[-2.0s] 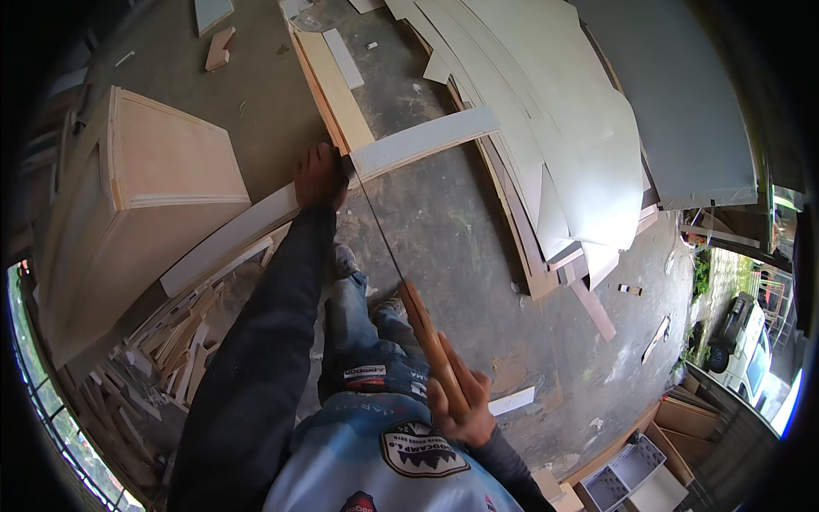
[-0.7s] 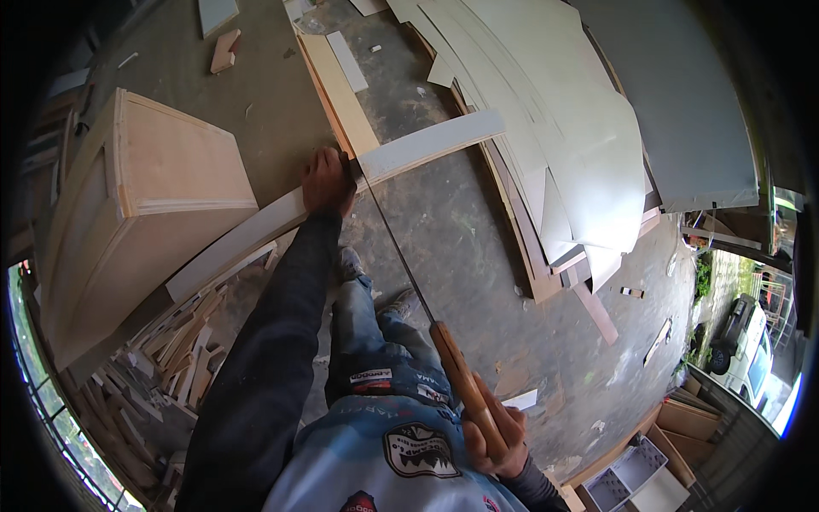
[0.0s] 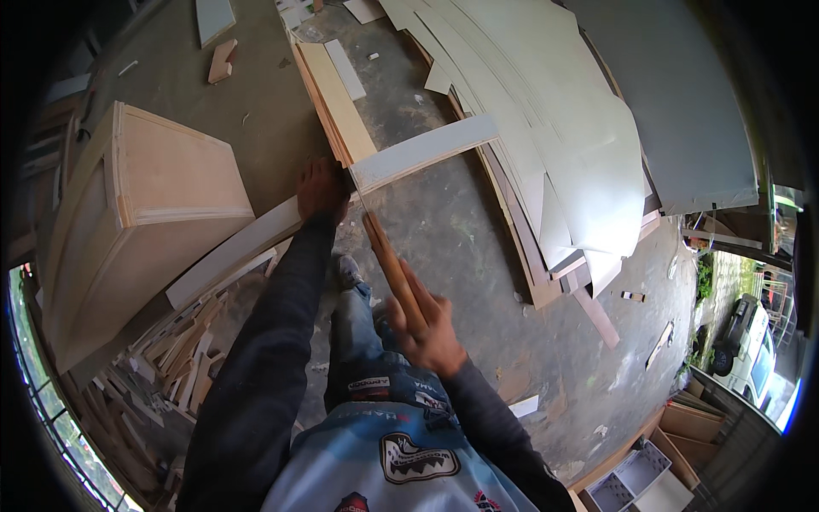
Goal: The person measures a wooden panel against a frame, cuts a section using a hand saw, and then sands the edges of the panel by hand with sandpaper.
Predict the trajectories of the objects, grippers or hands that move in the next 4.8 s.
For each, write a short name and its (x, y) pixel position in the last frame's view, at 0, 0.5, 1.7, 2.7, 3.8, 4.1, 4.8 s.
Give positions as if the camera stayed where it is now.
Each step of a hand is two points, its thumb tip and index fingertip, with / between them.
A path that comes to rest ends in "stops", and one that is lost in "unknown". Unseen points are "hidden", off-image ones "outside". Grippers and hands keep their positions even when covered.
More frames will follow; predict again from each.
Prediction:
hand saw with wooden handle: (369, 218) (394, 268) (369, 212) (406, 291) (416, 312) (359, 189) (385, 244)
right hand: (397, 320)/(408, 271) (427, 368)/(435, 320) (400, 319)/(410, 273) (446, 413)/(463, 351) (454, 428)/(469, 370) (376, 281)/(392, 236) (421, 349)/(429, 300)

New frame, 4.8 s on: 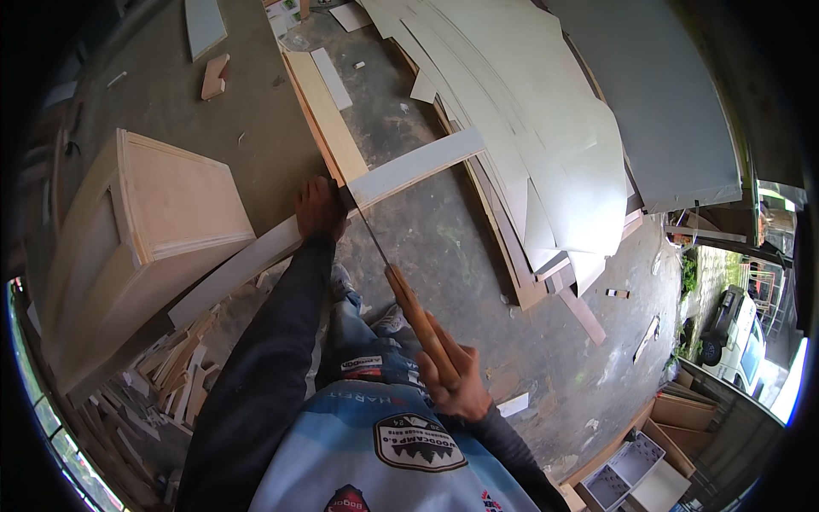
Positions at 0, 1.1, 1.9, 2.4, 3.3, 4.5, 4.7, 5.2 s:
hand saw with wooden handle: (386, 264) (369, 226) (420, 297) (429, 301) (421, 262) (290, 101) (282, 117) (142, 135)
long white-faced plywood strip: (279, 241) (277, 241) (279, 242) (279, 240) (258, 254) (208, 334) (178, 475) (231, 451)
left hand: (334, 187)/(325, 183) (336, 193)/(327, 190) (335, 190)/(326, 189) (335, 195)/(323, 189) (334, 181)/(325, 188) (350, 289)/(324, 251) (206, 482)/(147, 446) outside
right hand: (423, 359)/(429, 314) (397, 319)/(405, 276) (467, 422)/(474, 381) (457, 407)/(463, 358) (447, 375)/(453, 335) (344, 178)/(342, 136) (330, 196)/(321, 153) (297, 257)/(284, 219)

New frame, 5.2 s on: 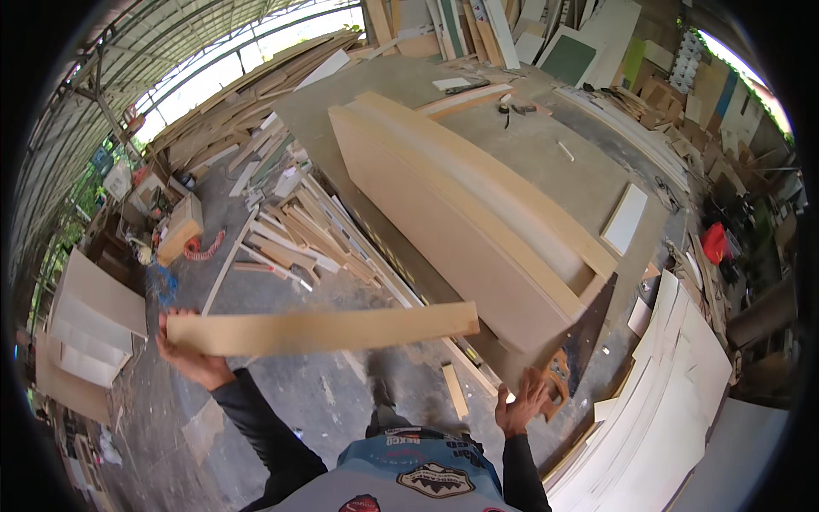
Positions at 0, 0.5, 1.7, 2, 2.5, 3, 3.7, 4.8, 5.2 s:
long white-faced plywood strip: (314, 332) (284, 295) (310, 146) (333, 140) (339, 142) (365, 126) (404, 146) (444, 178) (448, 173)
long plywood box frame: (467, 218) (467, 218) (463, 230) (463, 242) (459, 265) stops
left hand: (158, 334)/(165, 315) (185, 326)/(187, 310) (251, 100)/(263, 100) (281, 87)/(293, 88) (298, 83)/(309, 85) (322, 98)/(333, 100) (333, 117)/(350, 119) (367, 140)/(369, 128) (396, 156)/(431, 124)
right hand: (501, 384)/(526, 366) (366, 263)/(366, 247) (393, 166)/(400, 155) (390, 168)/(399, 151) (395, 163)/(404, 149) (394, 157)/(404, 146) (472, 224)/(496, 209) (515, 258)/(546, 253) (490, 240)/(545, 197)

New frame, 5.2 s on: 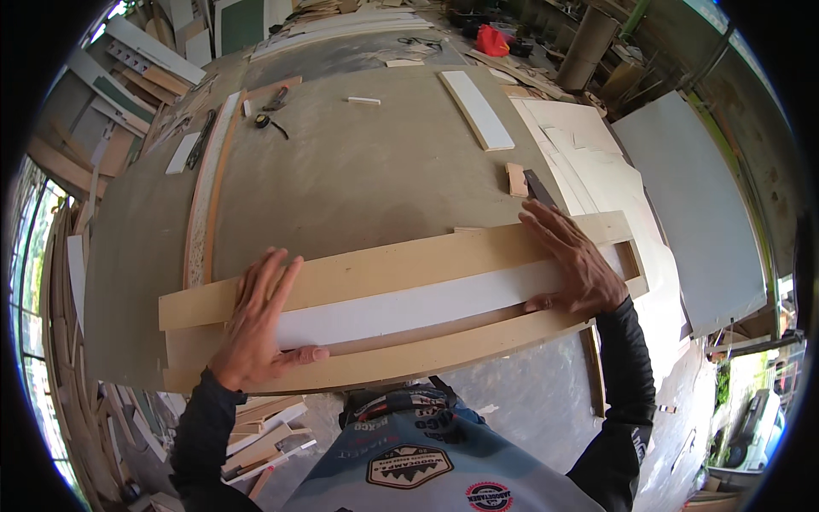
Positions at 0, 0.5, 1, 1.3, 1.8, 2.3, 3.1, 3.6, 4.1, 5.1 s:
long white-faced plywood strip: (416, 305) (411, 314) (387, 316) (394, 313) (413, 379) (413, 373) (437, 322) (451, 348) (423, 364) (456, 348)
long plywood box frame: (416, 305) (416, 317) (400, 293) (392, 293) (407, 331) (411, 324) (419, 297) (439, 345) (437, 355) (454, 332)
left hand: (329, 356)/(292, 261) (330, 359)/(299, 271) (255, 359)/(218, 299) (298, 367)/(227, 331) (313, 420)/(242, 397) (344, 448)/(280, 463) (299, 393)/(257, 380) (289, 417)/(251, 404) (475, 399)/(448, 397) (482, 387)/(473, 377)
right hand: (526, 309)/(527, 215) (524, 312)/(524, 223) (551, 264)/(551, 217) (547, 238)/(547, 217) (568, 306)/(573, 277) (558, 325)/(573, 291) (617, 306)/(606, 269) (638, 322)/(611, 270) (628, 282)/(622, 266) (469, 242)/(462, 227)

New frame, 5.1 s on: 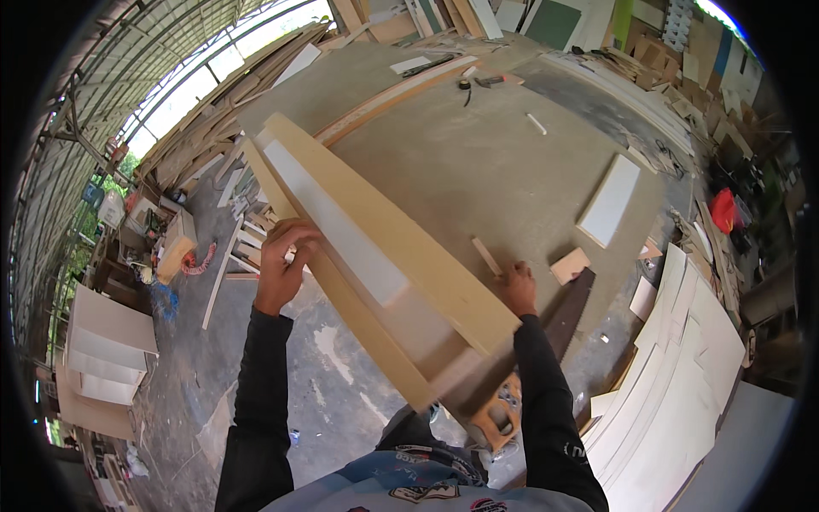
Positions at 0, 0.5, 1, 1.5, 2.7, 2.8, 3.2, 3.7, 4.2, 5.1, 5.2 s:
long white-faced plywood strip: (335, 224) (345, 225) (339, 213) (330, 200) stops
long plywood box frame: (377, 262) (381, 252) (373, 240) (350, 215) stops
small plywood stick: (488, 257) (494, 252) (398, 276) (318, 237) (314, 217) (313, 216) (322, 229) (321, 232) (314, 215) (280, 191) (280, 191)
left hand: (309, 245)/(313, 235) (314, 222)/(316, 219) (312, 244)/(316, 214) (328, 244)/(327, 227) (314, 237)/(316, 221) (312, 236)/(314, 218) (314, 191)/(331, 166) (305, 188)/(328, 168) (307, 179)/(325, 160) (309, 168)/(325, 152) (310, 169)/(327, 153)
right hand: (499, 279)/(507, 264) (508, 269)/(508, 263) (469, 329)/(467, 301) (368, 297)/(356, 260) (331, 255)/(333, 228) (331, 255)/(334, 230) (335, 265)/(333, 231) (327, 254)/(328, 225) (304, 228)/(318, 205) (284, 164)/(331, 130) (290, 185)/(333, 153)

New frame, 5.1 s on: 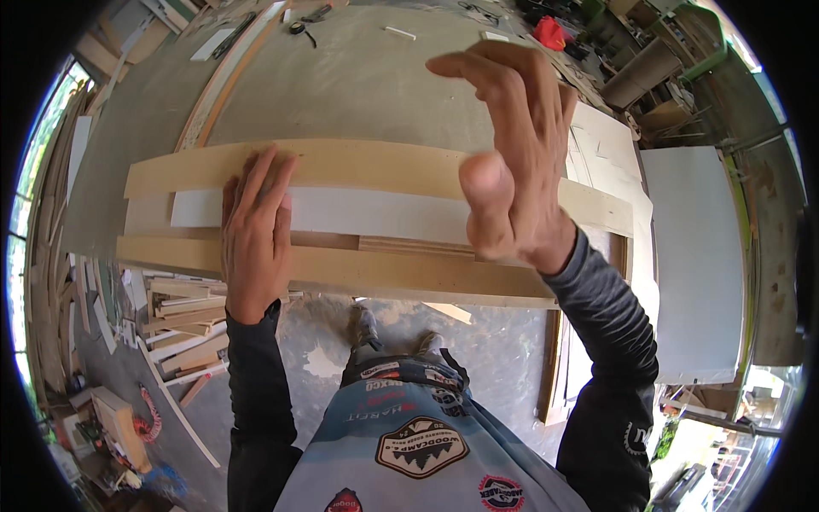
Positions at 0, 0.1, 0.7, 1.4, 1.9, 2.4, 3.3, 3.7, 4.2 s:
long white-faced plywood strip: (371, 212) (371, 212) (371, 212) (404, 213) (412, 298) hidden hidden hidden hidden
long plywood box frame: (371, 220) (371, 220) (371, 220) (436, 218) (434, 284) (389, 321) (381, 235) (383, 208) (389, 214)
small plywood stick: (416, 247) (416, 247) (416, 247) (448, 252) (475, 351) hidden hidden hidden hidden
left hand: (284, 195)/(294, 156) (287, 197)/(299, 156) (327, 274)/(328, 234) (377, 265)/(359, 225) (360, 333)/(327, 312) (308, 409)/(306, 380) (300, 289)/(311, 275) (282, 243)/(295, 247) (459, 338)/(418, 322)
right hand: (422, 189)/(437, 94) (395, 225)/(411, 136) (636, 271)/(632, 235) (634, 224)/(617, 197) (617, 274)/(592, 234) (554, 370)/(551, 333) (526, 329)/(531, 300) (507, 304)/(518, 285) (528, 223)/(516, 206)

